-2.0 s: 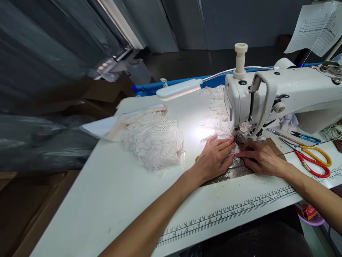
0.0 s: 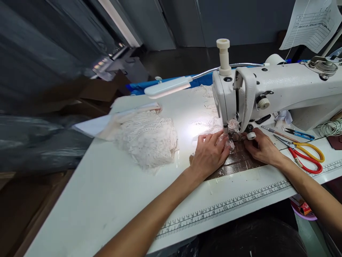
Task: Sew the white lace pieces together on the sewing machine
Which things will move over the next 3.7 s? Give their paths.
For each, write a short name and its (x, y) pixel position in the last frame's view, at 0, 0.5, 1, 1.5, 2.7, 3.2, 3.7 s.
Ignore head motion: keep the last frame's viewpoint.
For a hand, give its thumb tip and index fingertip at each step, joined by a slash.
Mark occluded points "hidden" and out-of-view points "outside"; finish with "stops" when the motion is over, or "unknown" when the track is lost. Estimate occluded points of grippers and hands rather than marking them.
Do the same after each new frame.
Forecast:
left hand: (226, 143)/(227, 138) (230, 147)/(233, 146) (229, 145)/(231, 145) (230, 148)/(230, 148) (227, 151)/(230, 149) (227, 150)/(228, 145) (228, 150)/(228, 141)
right hand: (246, 141)/(241, 142) (244, 140)/(242, 144) (244, 142)/(240, 143) (240, 149)/(232, 146) (238, 152)/(230, 147) (238, 149)/(232, 145) (242, 134)/(246, 142)

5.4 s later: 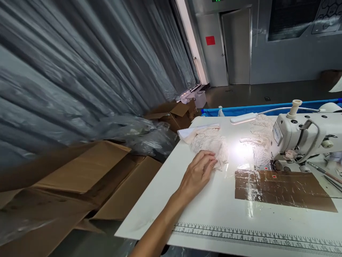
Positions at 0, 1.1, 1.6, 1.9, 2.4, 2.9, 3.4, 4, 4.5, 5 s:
white lace piece: (209, 148) (260, 198) (260, 198) (260, 196) (295, 235) (264, 196) (266, 194) (268, 198) (255, 183) (267, 175)
left hand: (214, 161)/(216, 163) (243, 185)/(245, 187) (249, 178)/(251, 179) (258, 175)/(255, 176) (295, 220)/(298, 227) (257, 173)/(256, 167) (273, 180)/(271, 182) (266, 174)/(263, 180) (270, 163)/(264, 167) (268, 179)/(268, 177)

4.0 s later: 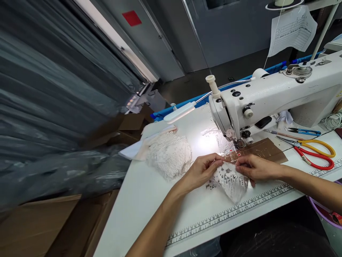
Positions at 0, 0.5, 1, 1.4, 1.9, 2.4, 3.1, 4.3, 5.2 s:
white lace piece: (231, 179) (222, 169) (228, 158) stops
left hand: (223, 159)/(225, 164) (232, 145)/(229, 150) (227, 162)/(227, 160) (226, 159)/(229, 161) (232, 164)/(235, 166) (232, 165)/(234, 167) (237, 167)/(238, 167) (234, 165)/(236, 166) (234, 169)/(232, 158)
right hand: (235, 168)/(237, 174) (236, 164)/(232, 159) (243, 150)/(237, 149) (246, 159)/(238, 163) (245, 169)/(237, 170) (245, 170)/(236, 170) (243, 157)/(236, 155) (248, 156)/(238, 155) (247, 166)/(236, 165)

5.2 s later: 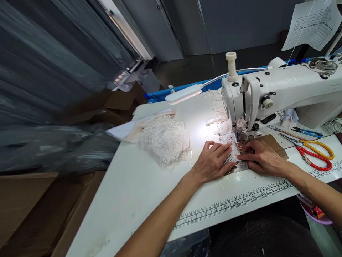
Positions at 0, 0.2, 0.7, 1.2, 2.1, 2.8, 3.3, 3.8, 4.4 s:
white lace piece: (228, 148) (228, 147) (229, 145) (228, 139) (227, 135) (225, 133) (227, 135) (226, 134) (225, 131)
left hand: (235, 161)/(234, 151) (234, 159)/(234, 148) (234, 158)/(236, 147) (237, 151)/(238, 143) (234, 149)/(238, 142) (233, 150)/(238, 141) (235, 150)/(238, 149) (234, 149)/(238, 147) (239, 145)/(237, 140)
right hand: (248, 160)/(236, 158) (248, 160)/(236, 158) (247, 160)/(236, 158) (247, 157)/(235, 153) (247, 155)/(237, 152) (246, 156)/(236, 152) (246, 156)/(235, 152) (245, 154)/(236, 150) (245, 147)/(238, 144)

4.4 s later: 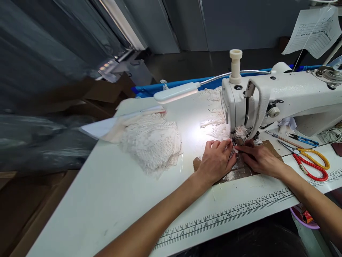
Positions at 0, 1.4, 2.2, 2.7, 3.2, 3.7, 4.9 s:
left hand: (236, 152)/(234, 145) (232, 152)/(234, 153) (234, 153)/(235, 153) (232, 148)/(234, 149) (233, 152)/(235, 152) stops
right hand: (242, 154)/(235, 150) (242, 160)/(233, 156) (247, 148)/(239, 148) (244, 156)/(234, 152) (244, 158)/(234, 156) (248, 150)/(238, 147) (243, 157)/(233, 152)

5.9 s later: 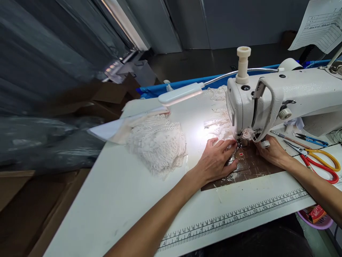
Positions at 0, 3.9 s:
white lace piece: (218, 121) (210, 118)
white lace piece: (224, 134) (219, 144)
left hand: (237, 159)/(239, 147) (204, 120)/(201, 110)

